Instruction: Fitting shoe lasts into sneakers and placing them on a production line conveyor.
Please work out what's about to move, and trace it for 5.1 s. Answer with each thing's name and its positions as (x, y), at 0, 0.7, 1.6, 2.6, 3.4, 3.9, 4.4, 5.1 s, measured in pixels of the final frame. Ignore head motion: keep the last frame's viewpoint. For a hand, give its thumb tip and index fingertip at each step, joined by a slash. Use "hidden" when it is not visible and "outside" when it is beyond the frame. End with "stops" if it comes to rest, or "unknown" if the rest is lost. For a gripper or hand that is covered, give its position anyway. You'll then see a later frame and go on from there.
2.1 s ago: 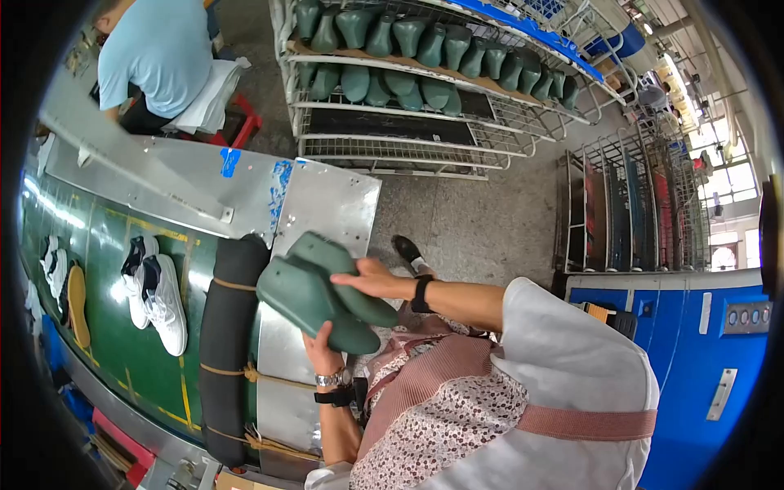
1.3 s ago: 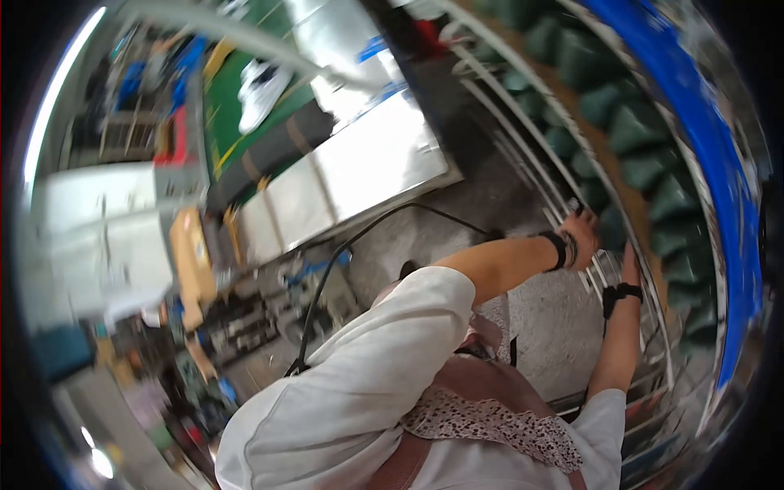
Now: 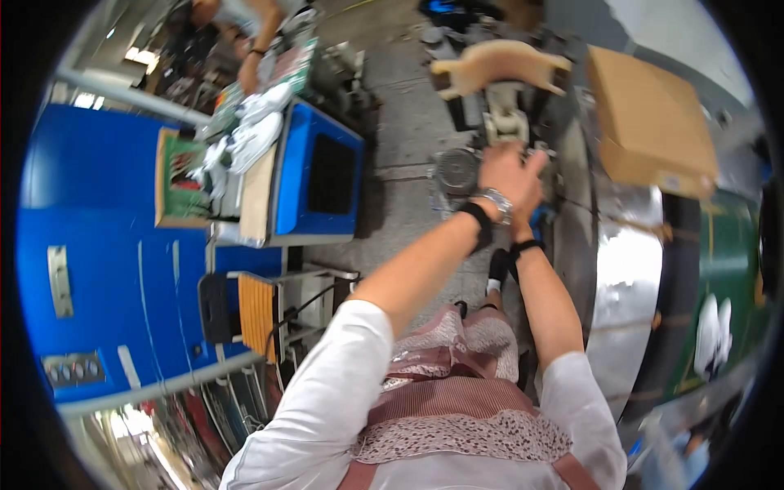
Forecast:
white sneaker with navy heel: (254, 142) (254, 142) (254, 142) (273, 198) (553, 341) (556, 200) (557, 199) (545, 201)
white sneaker with navy heel: (266, 104) (266, 104) (266, 104) (328, 199) (626, 341) stops
green shoe last: hidden hidden (215, 161) (230, 171) (552, 312) hidden hidden hidden
green shoe last: hidden hidden (222, 130) (324, 182) (651, 313) stops
left hand: (540, 153)/(522, 147) (530, 162)/(531, 163) (253, 143)/(237, 148) (251, 181)/(244, 187) (527, 350)/(504, 342) (514, 210)/(518, 180) (520, 210)/(525, 187) (512, 210)/(552, 203)
right hand: (503, 171)/(511, 160) (519, 198)/(505, 181) (414, 198)/(417, 183) (362, 212)/(365, 190) (588, 305)/(545, 284) (553, 183)/(597, 148) (527, 179)/(569, 124) (524, 207)/(582, 157)

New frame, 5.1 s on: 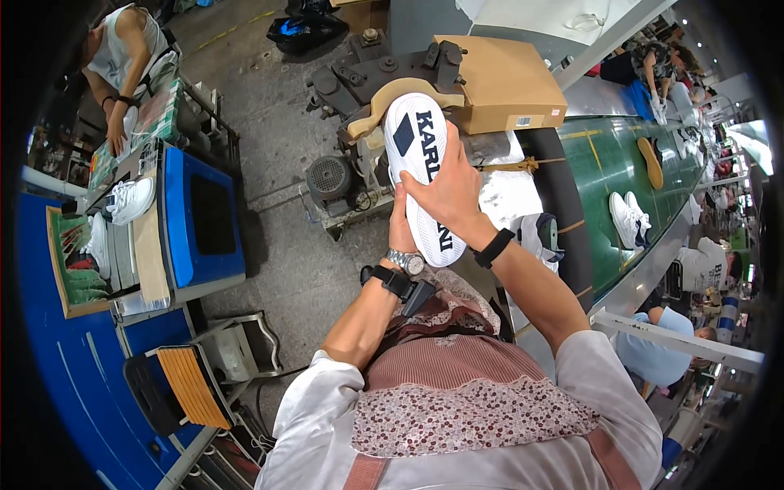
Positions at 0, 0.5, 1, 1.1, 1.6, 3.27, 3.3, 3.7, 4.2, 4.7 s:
white sneaker with navy heel: (423, 171) (445, 205) (497, 273) (508, 273) (555, 241) (515, 186) stops
left hand: (398, 182)/(430, 169) (426, 233)/(436, 222) (449, 286)/(437, 249) (477, 289)/(472, 250) (557, 261)/(554, 244) (359, 161)/(361, 137) (360, 161)/(362, 137) (365, 165)/(364, 141) (368, 174)/(367, 147) (374, 175)/(372, 148)
right hand: (409, 174)/(449, 121) (434, 230)/(489, 180) (490, 296)/(524, 259) (499, 295)/(532, 259) (546, 272)/(567, 229) (364, 179)/(353, 163) (365, 180)/(352, 162) (370, 190)/(352, 181) (349, 182)/(352, 160) (356, 178)/(360, 160)

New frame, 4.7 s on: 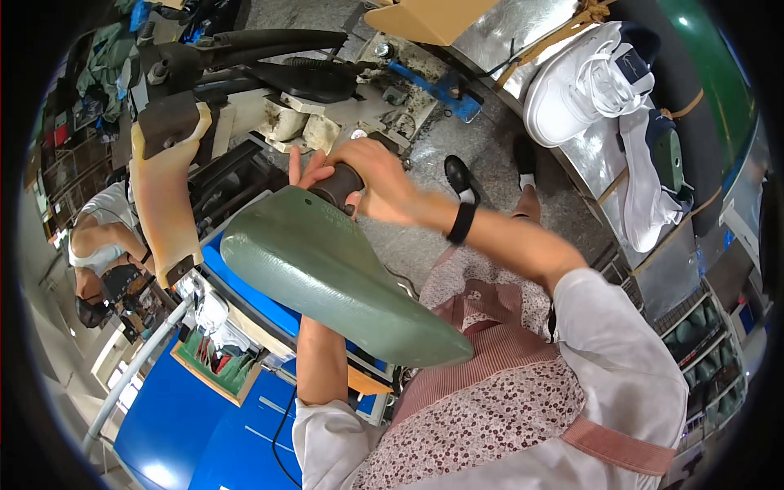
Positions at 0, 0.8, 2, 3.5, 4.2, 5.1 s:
white sneaker with navy heel: (647, 181) (647, 181) (647, 181) (474, 190) (448, 161) (396, 160)
green shoe last: (331, 277) (331, 277) (708, 245) hidden hidden hidden
green shoe last: (669, 159) (669, 159) (669, 159) (336, 176) (322, 164) hidden
left hand: (359, 189)/(326, 166) (357, 177)/(329, 152) (668, 221)/(674, 180) (366, 140)/(311, 145) (407, 229)/(447, 205) (356, 230)/(390, 170)
right hand: (341, 208)/(328, 185) (367, 204)/(314, 189) (680, 265)/(723, 255) (449, 317)/(416, 155) (406, 281)/(307, 203) (355, 286)/(309, 186)

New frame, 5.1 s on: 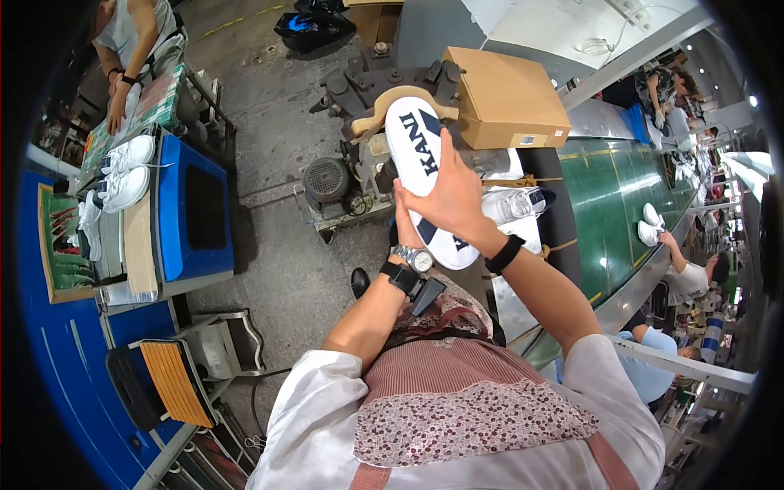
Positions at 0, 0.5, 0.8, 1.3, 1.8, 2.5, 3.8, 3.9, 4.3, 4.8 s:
white sneaker with navy heel: (512, 203) (512, 203) (512, 203) (512, 203) (512, 203) (512, 203) (608, 262) stops
white sneaker with navy heel: (426, 171) (423, 175) (441, 210) (489, 302) (508, 311) (530, 326) (588, 271) (591, 266) stops
green shoe last: hidden hidden hidden (542, 351) (542, 351) (542, 351) (549, 341) (552, 337) (537, 298) (386, 291)
left hand: (393, 181)/(429, 169) (388, 185)/(421, 171) (419, 223)/(442, 215) (463, 307)/(469, 264) (537, 330)/(543, 311) (580, 326)/(594, 306) (619, 281)/(628, 272) (604, 295)/(603, 281) (514, 274)/(508, 296) (377, 281)/(375, 268)
right hand: (404, 187)/(450, 130) (404, 194)/(459, 140) (430, 247)/(489, 184) (483, 324)/(507, 298) (522, 327)/(551, 298) (539, 343)/(552, 302) (541, 340)/(551, 339) (543, 339)/(553, 335) (542, 319)/(542, 297) (427, 174)/(400, 185)

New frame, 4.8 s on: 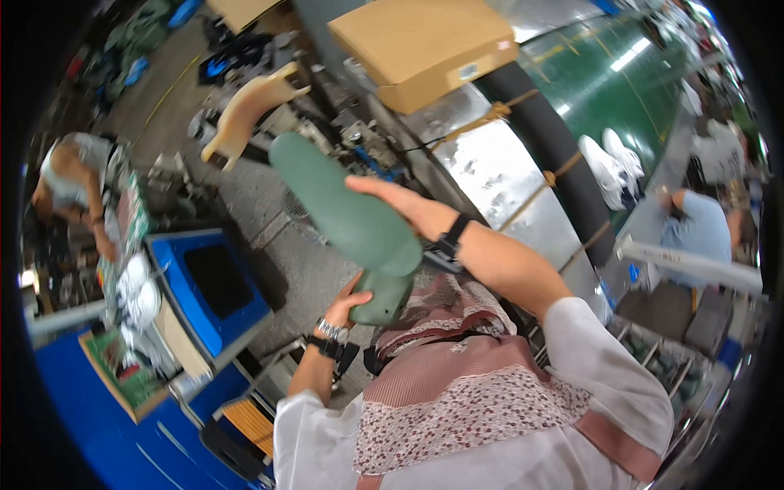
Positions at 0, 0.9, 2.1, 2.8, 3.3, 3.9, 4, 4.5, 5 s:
green shoe last: (383, 296) (473, 353) (550, 364) (512, 425) (517, 459) hidden hidden hidden hidden
green shoe last: (345, 208) (543, 395) (557, 389) (499, 446) (493, 478) hidden hidden hidden hidden
left hand: (369, 293)/(371, 273) (502, 307)/(504, 296) (570, 325)/(546, 337) (506, 421)/(503, 412) (515, 459)/(518, 450) (490, 425)/(498, 417) (457, 403)/(461, 389) (167, 322)/(160, 326) (140, 312)/(139, 317)
right hand: (348, 185)/(333, 206) (513, 362)/(518, 359) (528, 392)/(532, 371) (500, 434)/(498, 427) (499, 467)/(492, 471) (527, 443)/(520, 441) (529, 440)/(531, 448) (395, 351)/(397, 335) (159, 306)/(156, 287)

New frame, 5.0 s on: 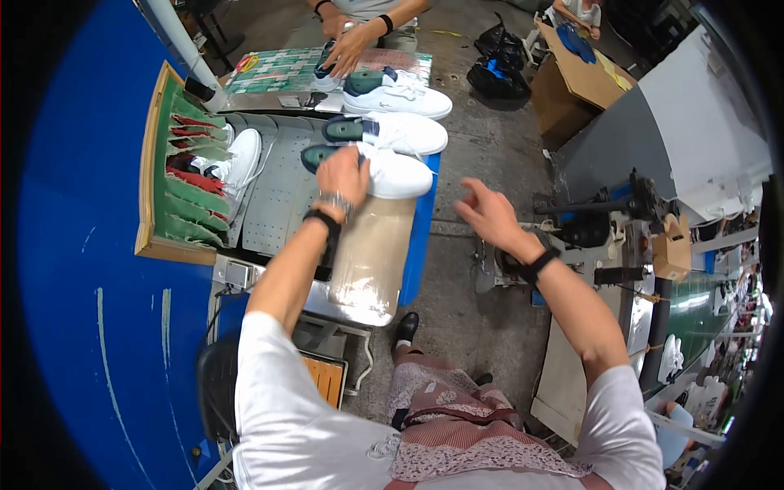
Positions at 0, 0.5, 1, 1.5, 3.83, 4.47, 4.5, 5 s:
white sneaker with navy heel: (382, 171) (367, 283) (362, 282) (619, 353) (651, 339) (667, 380) (668, 381) (681, 384)
white sneaker with navy heel: (394, 132) (393, 133) (597, 338) (637, 374) stops
green shoe last: (321, 157) (316, 257) (306, 254) (625, 325) (659, 308) stops
green shoe last: (345, 130) (353, 134) (621, 323) (659, 368) stops
left hand: (369, 160)/(353, 161) (364, 272)/(348, 277) (338, 256)/(311, 248) (607, 338)/(602, 332) (631, 360)/(628, 340) (649, 388)/(660, 370) (652, 389)/(662, 374) (670, 395)/(680, 376)
right hand: (458, 204)/(465, 185) (382, 129)/(388, 120) (623, 344)/(625, 328) (644, 376)/(645, 376) (656, 348)/(666, 327) (646, 393)/(668, 378) (645, 394)/(668, 379) (658, 399)/(671, 377)

